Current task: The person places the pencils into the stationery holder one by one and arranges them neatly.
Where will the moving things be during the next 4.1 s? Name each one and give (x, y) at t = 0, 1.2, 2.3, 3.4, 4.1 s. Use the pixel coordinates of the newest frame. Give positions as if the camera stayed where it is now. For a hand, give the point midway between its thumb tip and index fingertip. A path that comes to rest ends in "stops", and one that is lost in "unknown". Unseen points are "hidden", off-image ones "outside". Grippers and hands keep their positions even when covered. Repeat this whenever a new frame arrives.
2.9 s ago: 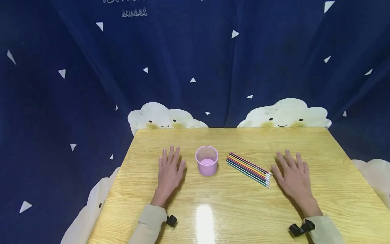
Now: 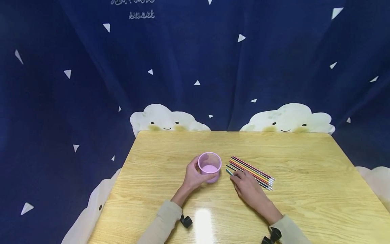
teal green pencil: (233, 176) (227, 163) (210, 156) stops
right hand: (233, 178) (231, 150) (214, 145) (208, 151) (211, 150)

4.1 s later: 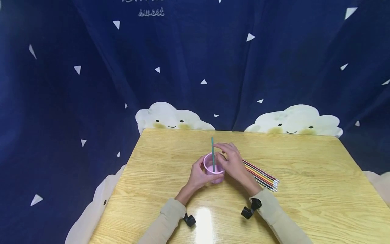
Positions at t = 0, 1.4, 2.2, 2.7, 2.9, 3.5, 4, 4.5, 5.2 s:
black pencil: (260, 182) (260, 182) (236, 170) (237, 171) (237, 169) (245, 172) (242, 171) (240, 161) (229, 147)
right hand: (216, 150) (241, 169) (241, 176) (241, 175) (241, 174) (240, 166) (239, 161) (240, 151) (234, 138)

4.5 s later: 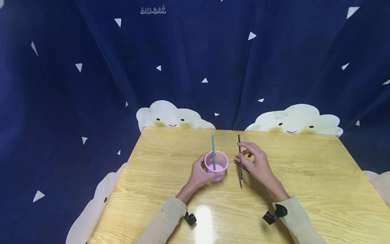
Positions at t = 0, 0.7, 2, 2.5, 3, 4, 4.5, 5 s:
black pencil: (241, 159) (231, 145) (220, 155) (218, 157) stops
right hand: (240, 149) (234, 137) (221, 149) (218, 151) (216, 151) (232, 155) (239, 163) (241, 170)

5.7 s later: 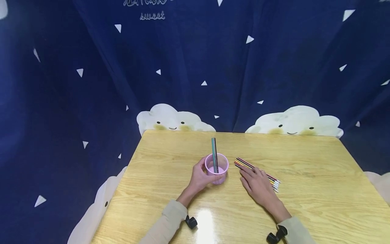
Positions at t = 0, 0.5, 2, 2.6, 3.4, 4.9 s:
dark blue pencil: (238, 167) (238, 167) (240, 171) (245, 168) (242, 164) (227, 144)
right hand: (241, 174) (241, 176) (243, 178) (245, 170) (241, 155) (229, 136)

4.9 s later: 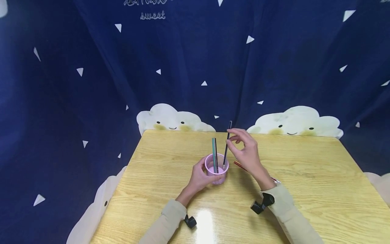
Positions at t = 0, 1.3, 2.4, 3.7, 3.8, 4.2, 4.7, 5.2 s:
dark blue pencil: (227, 144) (220, 157) stops
right hand: (229, 136) (220, 148) (227, 150) (244, 168) (243, 170) (243, 171) (241, 173) (242, 174)

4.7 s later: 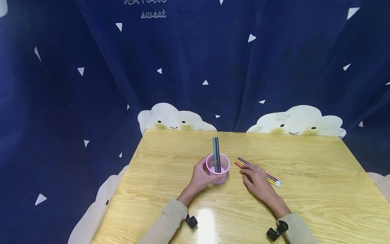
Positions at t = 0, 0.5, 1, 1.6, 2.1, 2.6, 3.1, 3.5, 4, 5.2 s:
red pencil: (239, 165) (239, 168) (239, 168) (239, 167) (245, 168) (247, 170) (244, 165) (242, 161) (239, 150) (225, 153)
right hand: (243, 173) (243, 174) (243, 174) (244, 172) (245, 167) (244, 160) (243, 155) (241, 151) (240, 141) (227, 143)

